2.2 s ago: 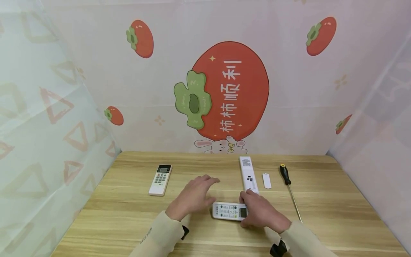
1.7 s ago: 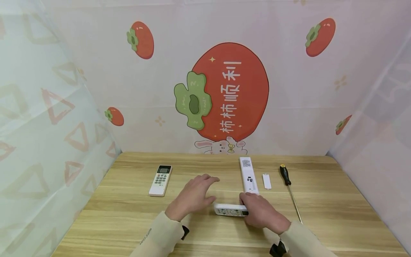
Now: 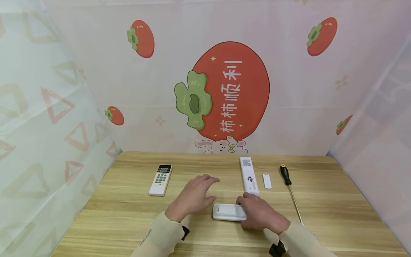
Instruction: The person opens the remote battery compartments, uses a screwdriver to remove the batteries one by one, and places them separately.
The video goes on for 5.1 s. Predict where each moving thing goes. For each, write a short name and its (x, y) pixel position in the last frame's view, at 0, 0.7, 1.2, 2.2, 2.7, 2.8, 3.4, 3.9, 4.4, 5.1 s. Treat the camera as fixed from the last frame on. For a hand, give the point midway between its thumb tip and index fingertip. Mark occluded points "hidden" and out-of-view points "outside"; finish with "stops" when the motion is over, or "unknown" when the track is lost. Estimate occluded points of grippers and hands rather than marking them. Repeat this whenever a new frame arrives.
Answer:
left hand: (215, 191) (215, 191) (215, 191) (215, 200) (216, 212) (215, 212) (215, 215) (215, 215) (217, 216) (226, 217)
right hand: (238, 219) (238, 218) (238, 217) (237, 215) (232, 215) (232, 215) (228, 216) (227, 216) (228, 216) (238, 214)

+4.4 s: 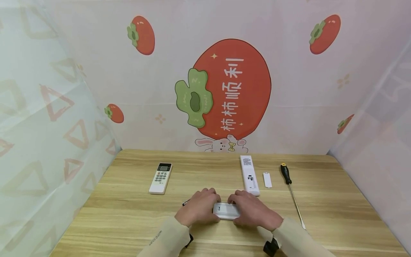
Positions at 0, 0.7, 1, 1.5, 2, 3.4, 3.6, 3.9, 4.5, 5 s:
small white remote control: (231, 211) (234, 212) (234, 212) (233, 210) (223, 188) (224, 186) (223, 186) (223, 187) (223, 187) (226, 183)
left hand: (217, 214) (226, 215) (226, 215) (225, 213) (216, 193) (216, 192) (213, 190) (205, 186) (200, 183) (200, 184)
right hand: (228, 215) (238, 212) (243, 208) (251, 202) (252, 202) (238, 201) (234, 198) (227, 196) (218, 189) (222, 185)

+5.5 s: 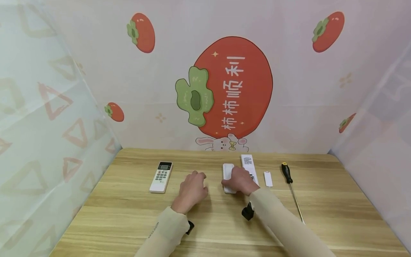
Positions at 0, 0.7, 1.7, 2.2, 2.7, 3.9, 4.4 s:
white battery cover: hidden (230, 181) (229, 180) (228, 180) (229, 177) (231, 172) (236, 170)
left hand: (202, 184) (217, 182) (224, 184) stops
right hand: (225, 180) (232, 180) (229, 185) (229, 186) (228, 189) (232, 174) (238, 172)

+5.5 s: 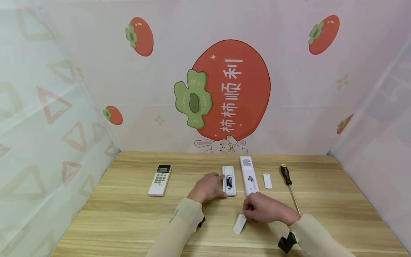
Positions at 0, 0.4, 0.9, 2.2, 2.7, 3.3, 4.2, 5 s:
right hand: (242, 217) (243, 215) (256, 204) (284, 180) (287, 176) (287, 176) (284, 179) (283, 177)

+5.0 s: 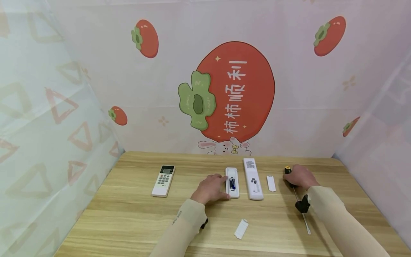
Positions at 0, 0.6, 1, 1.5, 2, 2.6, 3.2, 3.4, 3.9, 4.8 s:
black and yellow screwdriver: (296, 193) (296, 193) (296, 193) (289, 190) (277, 183) (271, 174) (270, 171) (271, 168) (274, 160) (278, 161)
right hand: (287, 180) (288, 180) (287, 178) (280, 169) (274, 160) (278, 153) (279, 155) (283, 153) (290, 150) (293, 151)

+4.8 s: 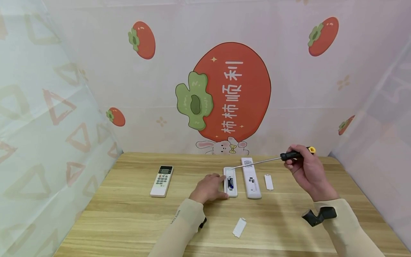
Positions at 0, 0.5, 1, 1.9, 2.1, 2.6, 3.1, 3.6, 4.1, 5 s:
black and yellow screwdriver: (274, 159) (274, 160) (273, 160) (270, 160) (271, 160) (267, 167) (259, 172) (256, 174) (254, 175) (245, 166)
right hand: (289, 149) (289, 152) (286, 153) (282, 156) (282, 155) (271, 161) (261, 167) (257, 169) (256, 170) (244, 158)

